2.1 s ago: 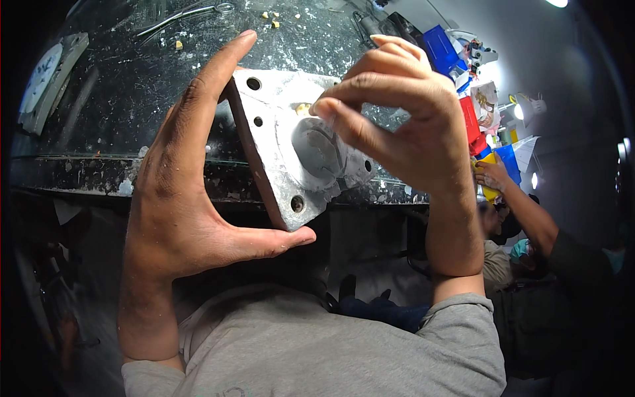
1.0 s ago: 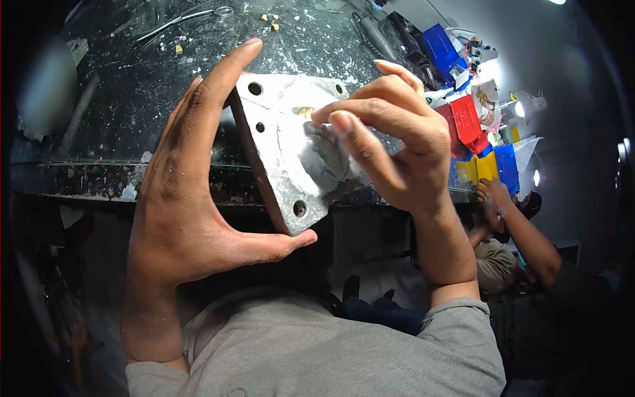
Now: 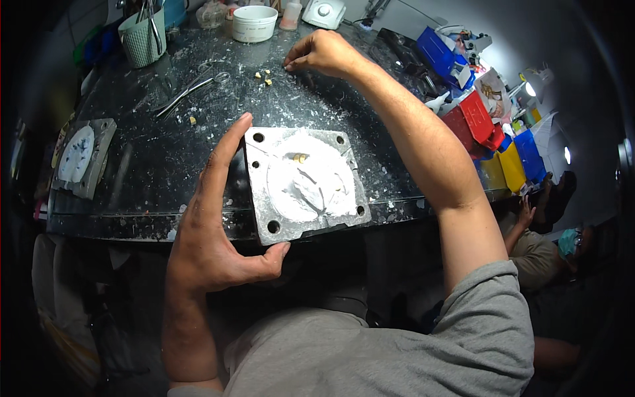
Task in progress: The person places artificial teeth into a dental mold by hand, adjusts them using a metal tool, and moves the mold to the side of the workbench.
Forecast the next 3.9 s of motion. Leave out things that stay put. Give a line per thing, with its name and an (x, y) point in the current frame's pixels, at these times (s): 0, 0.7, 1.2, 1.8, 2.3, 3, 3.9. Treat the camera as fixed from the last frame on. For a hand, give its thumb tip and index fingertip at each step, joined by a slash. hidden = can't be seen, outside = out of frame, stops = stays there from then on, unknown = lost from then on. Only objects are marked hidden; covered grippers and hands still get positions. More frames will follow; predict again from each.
square metal dental mold with white plaster: (306, 184) (291, 190) stops
small ivory artificial tooth: (288, 69) hidden hidden (338, 273) (336, 272) (332, 267) (326, 268)
left hand: (275, 248)/(248, 120) (339, 289)/(311, 232) (325, 278)/(337, 246) (324, 285)/(334, 263) (326, 282)/(327, 264) (316, 278)/(319, 254) (317, 275)/(314, 254)
right hand: (289, 66)/(288, 59) (363, 257)/(374, 244) (334, 263)/(342, 269) (329, 274)/(345, 284) (321, 275)/(343, 287) (322, 277)/(335, 268) (319, 281)/(335, 269)

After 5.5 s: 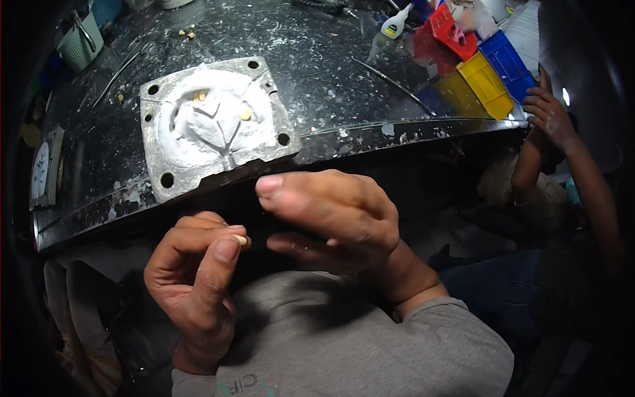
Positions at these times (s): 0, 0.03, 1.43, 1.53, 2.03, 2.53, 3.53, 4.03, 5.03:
square metal dental mold with white plaster: (215, 126) (215, 126) (215, 126) (215, 126) (215, 126) (215, 126) (193, 121) (197, 121) (199, 121)
small ivory artificial tooth: (239, 239) (245, 239) (373, 112) (373, 112) (372, 111) (372, 112) (200, 83) stops
left hand: (232, 241)/(233, 243) (238, 241)/(239, 243) (253, 259)/(245, 252) (254, 259)/(246, 251) (267, 264)/(262, 245) (210, 198)/(136, 139) (249, 219)/(124, 90) (256, 217)/(126, 91) (252, 211)/(134, 91)
right hand: (271, 245)/(282, 223) (273, 246)/(277, 226) (378, 103)/(375, 109) (377, 103)/(375, 109) (376, 104)/(376, 110) (378, 104)/(378, 110) (226, 84)/(221, 74) (223, 80)/(224, 71) (226, 78)/(227, 62)

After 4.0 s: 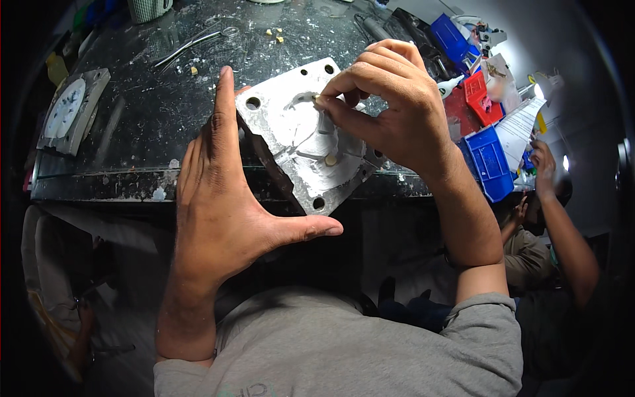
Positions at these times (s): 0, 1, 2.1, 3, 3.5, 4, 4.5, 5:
small ivory artificial tooth: hidden hidden hidden hidden hidden (391, 233) (361, 249) (357, 252)
left hand: (324, 231)/(231, 69) (320, 225)/(241, 74) (314, 214)/(236, 79) (309, 219)/(230, 77) (293, 115)/(262, 30) (385, 246)/(383, 223) (343, 256)/(353, 234) (345, 262)/(353, 243)
right hand: (328, 103)/(336, 96) (328, 101)/(338, 88) (302, 12)/(301, 8) (284, 24)/(291, 15) (431, 267)/(431, 252) (391, 249)/(405, 241) (354, 256)/(381, 248) (350, 254)/(366, 257)

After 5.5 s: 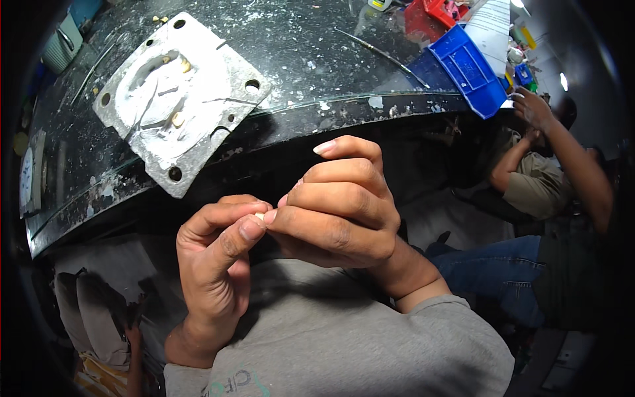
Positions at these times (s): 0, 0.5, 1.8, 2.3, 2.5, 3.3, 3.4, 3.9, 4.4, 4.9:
small ivory artificial tooth: (260, 216) (259, 213) (261, 208) hidden hidden hidden hidden hidden (266, 205) (274, 203)
white glue bottle with yellow label: (380, 3) (380, 3) (380, 3) outside (412, 30) (404, 77) (405, 49) (386, 10) stops
left hand: (251, 230)/(251, 213) (245, 224)/(252, 202) (249, 218)/(255, 200) (225, 219)/(236, 212) (241, 209)/(256, 210) (241, 218)/(247, 221) (247, 221)/(250, 215) (237, 226)/(244, 214) (250, 203)/(268, 194) (264, 205)/(276, 194)
right hand: (264, 223)/(267, 223) (283, 228)/(305, 225) (377, 105)/(375, 103) outside (402, 30)/(394, 11) (402, 86)/(381, 61) (405, 59)/(397, 36) outside (284, 212)/(278, 202) (291, 209)/(286, 199)

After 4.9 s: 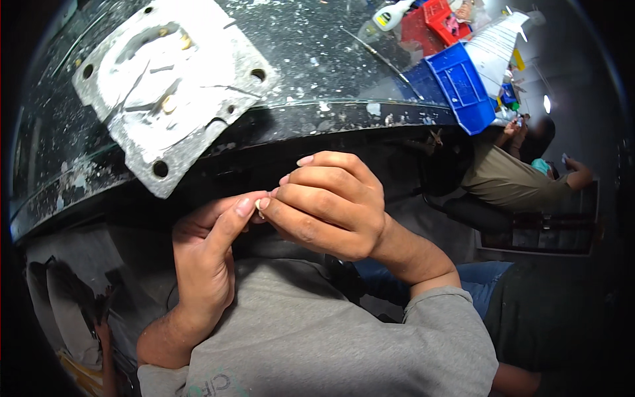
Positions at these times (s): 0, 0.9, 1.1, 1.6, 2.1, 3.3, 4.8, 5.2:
small ivory artificial tooth: (259, 204) (363, 79) (363, 84) (361, 83) (296, 5) (150, 43) (142, 45) (142, 45)
slim double-ended metal dental tool: (381, 59) (381, 59) (381, 59) (381, 59) hidden hidden outside (258, 55)
left hand: (249, 206)/(260, 195) (218, 215)/(214, 207) (219, 223)/(218, 214) (218, 208)/(213, 201) (195, 224)/(61, 55) (202, 185)/(92, 48) stops
right hand: (277, 212)/(273, 202) (373, 77)/(367, 76) (368, 76)/(367, 81) (364, 77)/(367, 83) (324, 9)/outside (169, 40)/(171, 21) outside (234, 58)/(206, 42)

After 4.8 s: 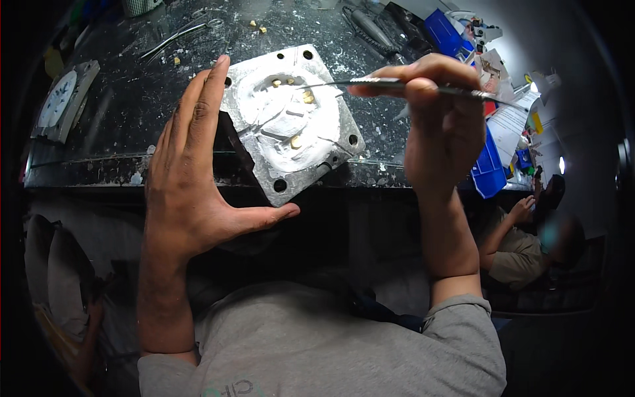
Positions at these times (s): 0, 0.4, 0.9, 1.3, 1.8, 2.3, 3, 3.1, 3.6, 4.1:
slim double-ended metal dental tool: (412, 86) (378, 131) (374, 122) (372, 118) (374, 116) (375, 112) (376, 107) (376, 105) (378, 106) (374, 135)
left hand: (281, 205)/(228, 59) (280, 204)/(229, 60) (280, 205)/(228, 60) (280, 206)/(227, 59) (282, 207)/(227, 59) (281, 207)/(228, 60) (267, 199)/(228, 62) (263, 198)/(229, 63) (259, 201)/(227, 63) (264, 202)/(229, 63)
right hand: (424, 90)/(417, 69) (345, 121)/(342, 109) (339, 117)/(337, 101) (346, 110)/(336, 98) (348, 110)/(338, 94) (349, 108)/(340, 92) (335, 107)/(333, 92) (334, 105)/(332, 91) (343, 103)/(340, 88) (332, 118)/(337, 105)

